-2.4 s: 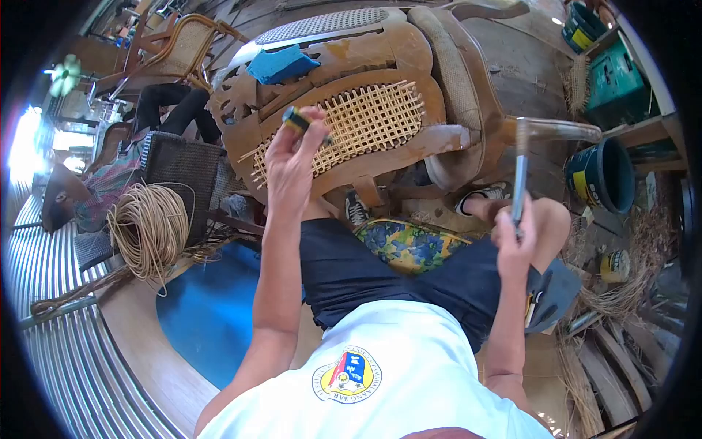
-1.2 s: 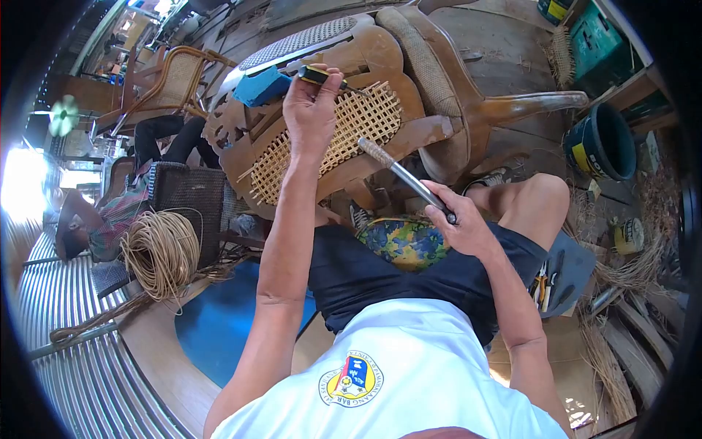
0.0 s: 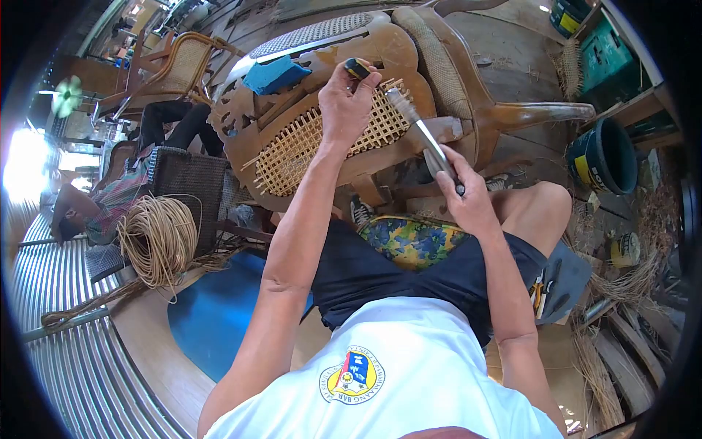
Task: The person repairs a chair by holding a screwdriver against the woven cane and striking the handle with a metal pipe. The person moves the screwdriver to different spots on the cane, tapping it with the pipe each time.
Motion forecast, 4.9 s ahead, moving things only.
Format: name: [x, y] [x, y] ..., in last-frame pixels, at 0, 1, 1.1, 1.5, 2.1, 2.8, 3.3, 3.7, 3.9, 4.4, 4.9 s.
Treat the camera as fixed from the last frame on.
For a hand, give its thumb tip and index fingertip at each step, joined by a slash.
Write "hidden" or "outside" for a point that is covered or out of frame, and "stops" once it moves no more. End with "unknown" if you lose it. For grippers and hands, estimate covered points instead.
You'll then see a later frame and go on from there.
black and yellow screwdriver: [359, 70] [381, 88] [378, 85] [369, 75] [362, 67] [356, 68] [366, 74] [353, 66] [358, 67] [359, 74] [367, 80]
metal pipe: [426, 139] [417, 189] [431, 156] [425, 148] [404, 178] [402, 173] [400, 185] [395, 175] [407, 166] [412, 168] [397, 188]
left hand: [378, 75]/[370, 68] [397, 95]/[391, 86] [396, 93]/[391, 84] [390, 80]/[383, 74] [385, 73]/[374, 68] [378, 70]/[366, 66] [383, 81]/[374, 75] [373, 70]/[363, 66] [378, 71]/[366, 67] [380, 77]/[369, 73] [388, 86]/[380, 81]
right hand: [439, 175]/[440, 148] [430, 214]/[425, 188] [444, 192]/[445, 166] [439, 185]/[439, 161] [423, 205]/[418, 180] [418, 199]/[412, 174] [421, 206]/[412, 181] [414, 199]/[409, 172] [422, 193]/[417, 169] [430, 197]/[427, 170] [414, 215]/[410, 188]

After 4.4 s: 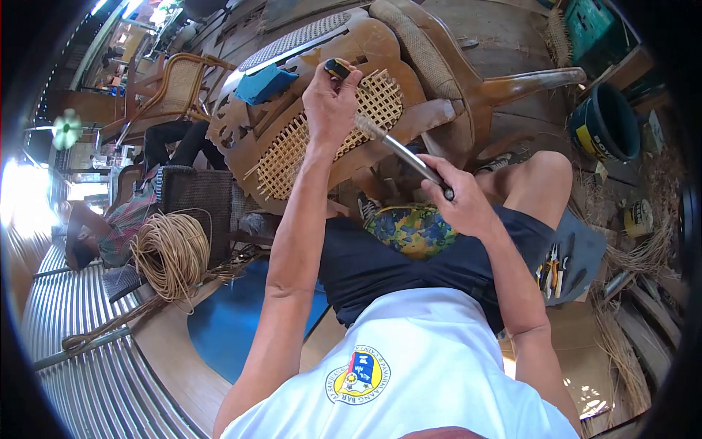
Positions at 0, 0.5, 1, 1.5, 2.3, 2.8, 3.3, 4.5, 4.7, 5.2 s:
black and yellow screwdriver: [339, 70] [348, 75] [356, 78] [363, 85] [349, 76] [351, 68] [338, 62] [340, 60] [337, 60] [366, 69]
metal pipe: [404, 155] [391, 176] [396, 183] [404, 187] [399, 177] [396, 165] [402, 132] [392, 152] [396, 145] [408, 168]
left hand: [359, 70]/[349, 68] [369, 78]/[361, 74] [374, 84]/[365, 78] [382, 92]/[373, 84] [366, 78]/[355, 72] [366, 71]/[354, 67] [356, 64]/[345, 63] [358, 60]/[345, 58] [359, 61]/[347, 57] [384, 75]/[374, 68]
right hand: [425, 181]/[419, 155] [412, 201]/[404, 174] [418, 207]/[411, 181] [427, 207]/[419, 181] [424, 202]/[415, 175] [417, 183]/[411, 156] [421, 164]/[420, 141] [410, 169]/[405, 142] [417, 167]/[415, 140] [424, 192]/[417, 165]

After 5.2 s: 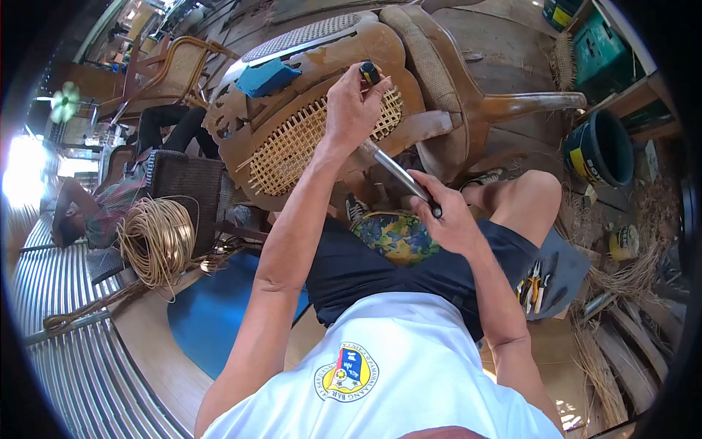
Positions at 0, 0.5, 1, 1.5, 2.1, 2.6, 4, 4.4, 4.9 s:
black and yellow screwdriver: [371, 75] [365, 70] [357, 61] [356, 51] [370, 73] [307, 85] [341, 71] [340, 66] [329, 63]
metal pipe: [401, 176] [402, 167] [402, 155] [403, 145] [412, 172] [418, 187] [371, 181] [368, 173] [373, 164]
left hand: [387, 82]/[379, 74] [383, 75]/[373, 69] [376, 66]/[365, 64] [378, 56]/[365, 53] [388, 82]/[379, 74] [325, 80]/[317, 75] [359, 74]/[349, 68] [358, 68]/[345, 65] [351, 63]/[339, 61]
right hand: [414, 201]/[411, 174] [417, 195]/[412, 167] [415, 186]/[408, 161] [418, 175]/[415, 151] [426, 205]/[424, 181] [424, 238]/[428, 202] [385, 202]/[382, 177] [382, 198]/[378, 170] [386, 190]/[384, 165]

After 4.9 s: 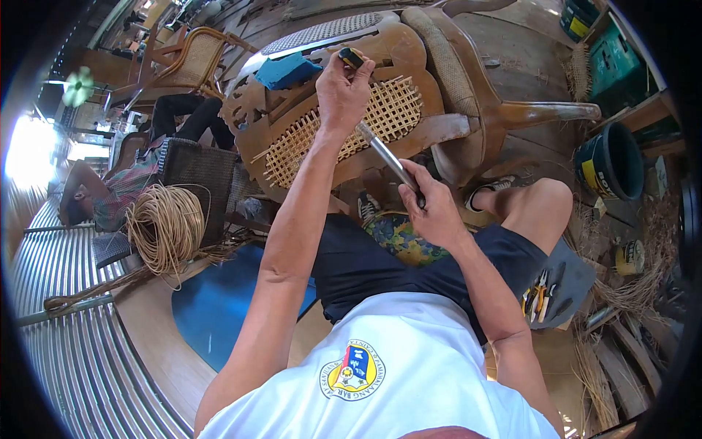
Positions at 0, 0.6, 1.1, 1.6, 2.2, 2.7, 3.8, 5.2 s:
black and yellow screwdriver: [352, 59] [362, 59] [361, 80] [364, 77] [364, 72] [359, 64] [372, 88] [393, 88]
metal pipe: [392, 162] [403, 133] [458, 169] [404, 175] [413, 145] [452, 135] [404, 187] [458, 151]
left hand: [374, 61]/[362, 58] [379, 64]/[368, 61] [382, 85]/[373, 80] [387, 83]/[378, 79] [384, 75]/[373, 72] [380, 72]/[369, 68] [392, 93]/[385, 86] [410, 95]/[405, 88]
right hand: [403, 189]/[402, 164] [409, 173]/[410, 147] [464, 207]/[467, 185] [418, 200]/[420, 173] [423, 178]/[425, 154] [457, 168]/[459, 147] [418, 208]/[416, 183] [466, 187]/[473, 166]

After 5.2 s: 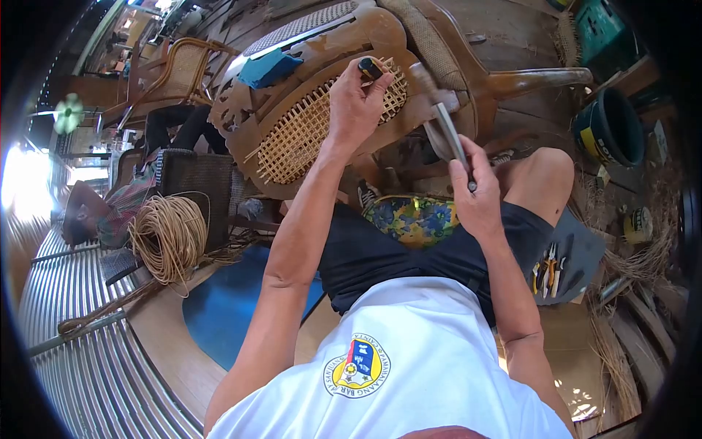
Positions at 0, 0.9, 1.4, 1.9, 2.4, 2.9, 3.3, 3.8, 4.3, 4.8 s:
black and yellow screwdriver: [372, 70] [347, 72] [325, 67] [331, 54] [317, 55] [316, 53] [340, 52] [337, 73] [354, 73] [351, 74]
metal pipe: [446, 125] [386, 177] [387, 145] [372, 161] [371, 158] [382, 153] [446, 116] [423, 155] [393, 171] [390, 168]
left hand: [391, 75]/[385, 69] [364, 75]/[354, 70] [348, 66]/[336, 62] [348, 54]/[335, 53] [339, 53]/[328, 53] [338, 50]/[329, 47] [360, 54]/[351, 50] [359, 75]/[351, 70] [372, 78]/[364, 71] [370, 77]/[361, 72]
right hand: [459, 161]/[465, 140] [408, 192]/[405, 164] [403, 172]/[405, 149] [386, 183]/[385, 158] [387, 185]/[382, 162] [407, 182]/[405, 153] [455, 151]/[459, 128] [439, 191]/[439, 166] [409, 198]/[403, 173] [405, 189]/[400, 163]

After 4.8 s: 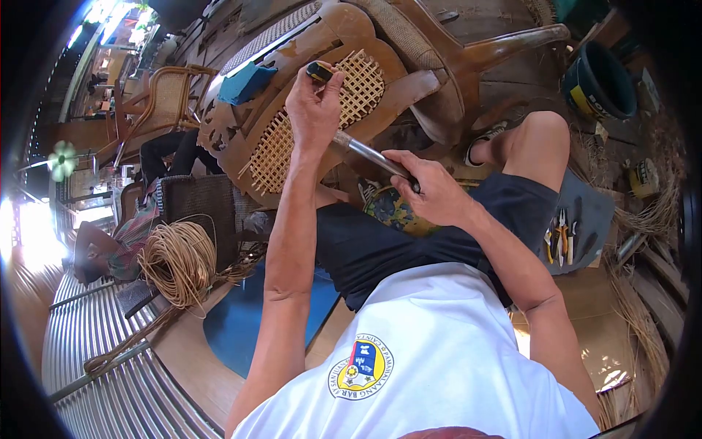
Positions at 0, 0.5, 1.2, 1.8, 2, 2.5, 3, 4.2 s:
black and yellow screwdriver: [321, 74] [312, 71] [316, 80] [324, 85] [331, 84] [318, 73] [306, 71] [320, 69]
metal pipe: [377, 159] [376, 145] [381, 155] [389, 174] [392, 160] [382, 134] [375, 134] [403, 110]
left hand: [341, 73]/[332, 69] [334, 69]/[324, 67] [339, 77]/[331, 72] [343, 86]/[336, 82] [351, 85]/[343, 80] [335, 73]/[324, 70] [324, 68]/[313, 65] [335, 68]/[326, 64]
right hand: [396, 178]/[387, 152] [391, 173]/[383, 151] [403, 178]/[399, 150] [413, 204]/[406, 174] [411, 186]/[404, 156] [398, 177]/[390, 149] [392, 166]/[390, 137] [418, 146]/[418, 117]

